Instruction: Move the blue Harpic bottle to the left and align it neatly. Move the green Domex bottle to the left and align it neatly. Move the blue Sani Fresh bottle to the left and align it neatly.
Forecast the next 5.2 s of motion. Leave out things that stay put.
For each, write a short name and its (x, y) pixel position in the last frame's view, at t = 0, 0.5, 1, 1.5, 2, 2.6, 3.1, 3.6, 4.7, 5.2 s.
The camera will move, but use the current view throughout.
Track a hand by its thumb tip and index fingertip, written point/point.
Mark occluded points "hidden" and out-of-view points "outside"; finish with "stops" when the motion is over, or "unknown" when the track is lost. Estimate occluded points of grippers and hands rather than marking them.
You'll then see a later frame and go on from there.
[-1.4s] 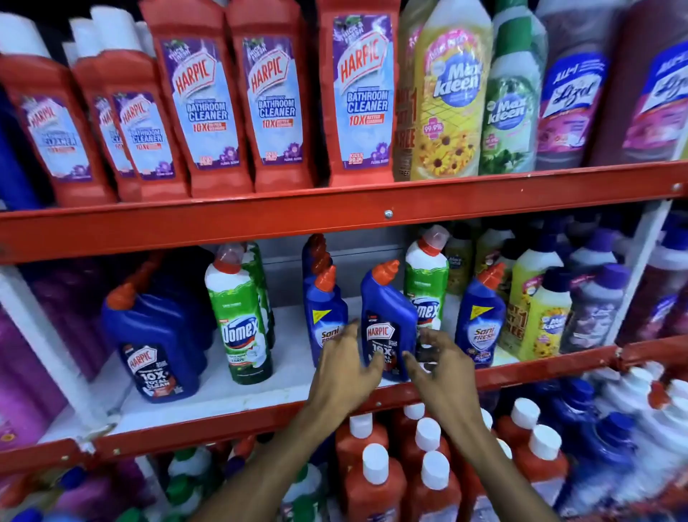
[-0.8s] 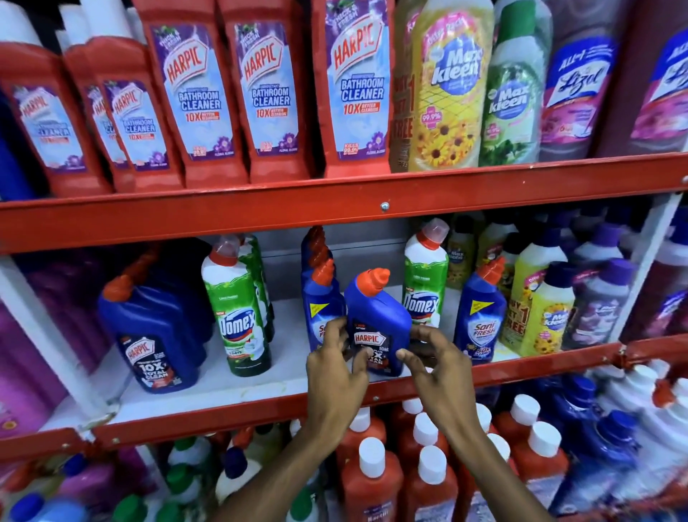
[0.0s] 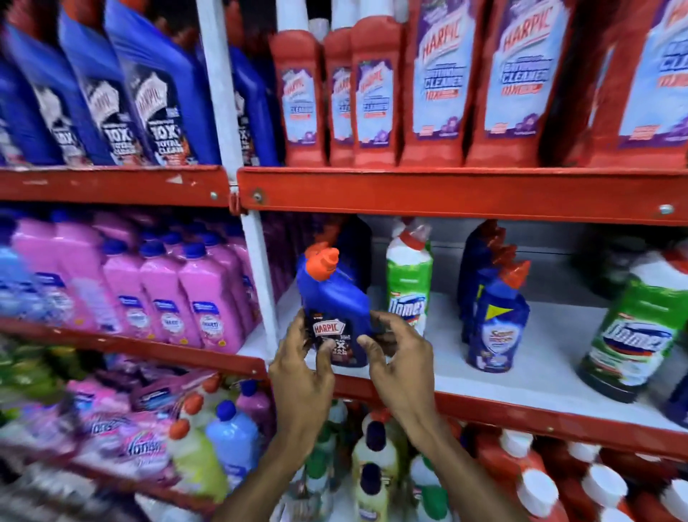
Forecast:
blue Harpic bottle: (334, 310) (316, 316) stops
green Domex bottle: (640, 326) (640, 326) (640, 326) (640, 326) (635, 322) (470, 325) (403, 304) (404, 310) stops
blue Sani Fresh bottle: (679, 400) (679, 400) (679, 400) (679, 400) (679, 400) (679, 400) (679, 400) (679, 400) outside (521, 342)
left hand: (327, 336)/(304, 305) (307, 342)/(285, 312) (445, 383)/(436, 321) (584, 380)/(584, 326) (606, 370)/(590, 330) (463, 363)/(443, 327) (397, 356)/(377, 309) (432, 373)/(413, 319) (687, 393)/(675, 371) (514, 369)/(511, 342)
right hand: (362, 339)/(366, 317) (338, 340)/(345, 319) (505, 371)/(523, 318) (642, 387)/(672, 353) (655, 378)/(650, 353) (495, 370)/(499, 337) (422, 360)/(413, 331) (495, 373)/(498, 330) outside (541, 381)/(538, 349)

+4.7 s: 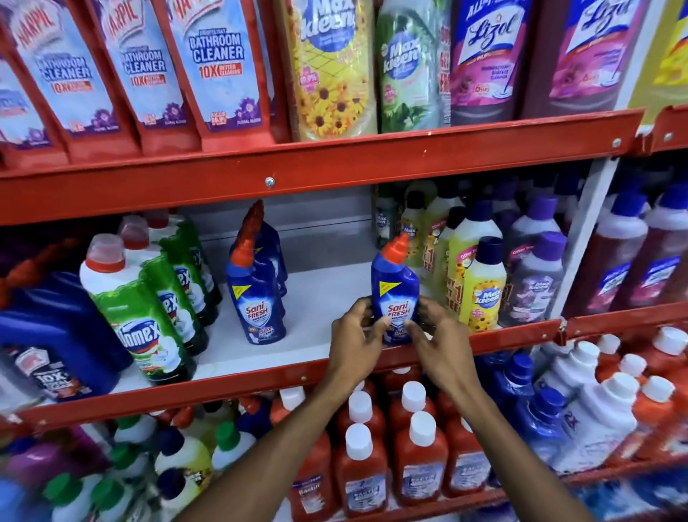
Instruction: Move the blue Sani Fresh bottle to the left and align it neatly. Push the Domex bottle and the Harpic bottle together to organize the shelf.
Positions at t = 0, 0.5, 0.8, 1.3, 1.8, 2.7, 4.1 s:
blue Harpic bottle: (41, 348) (41, 348) (41, 348) (41, 348) (41, 348) (41, 348) (56, 342)
green Domex bottle: (134, 314) (134, 314) (134, 314) (134, 314) (134, 314) (147, 309) (157, 310)
blue Sani Fresh bottle: (394, 294) (257, 312) (248, 318) (252, 317) stops
left hand: (385, 318)/(381, 302) (251, 338)/(238, 315) (237, 345)/(225, 322) (216, 317)/(254, 308) (218, 319)/(254, 310) (101, 349)/(131, 332) (9, 363)/(28, 350)
right hand: (407, 323)/(407, 297) (276, 342)/(273, 314) (266, 348)/(262, 322) (275, 313)/(272, 301) (282, 316)/(260, 317) (187, 335)/(202, 316) (83, 353)/(104, 337)

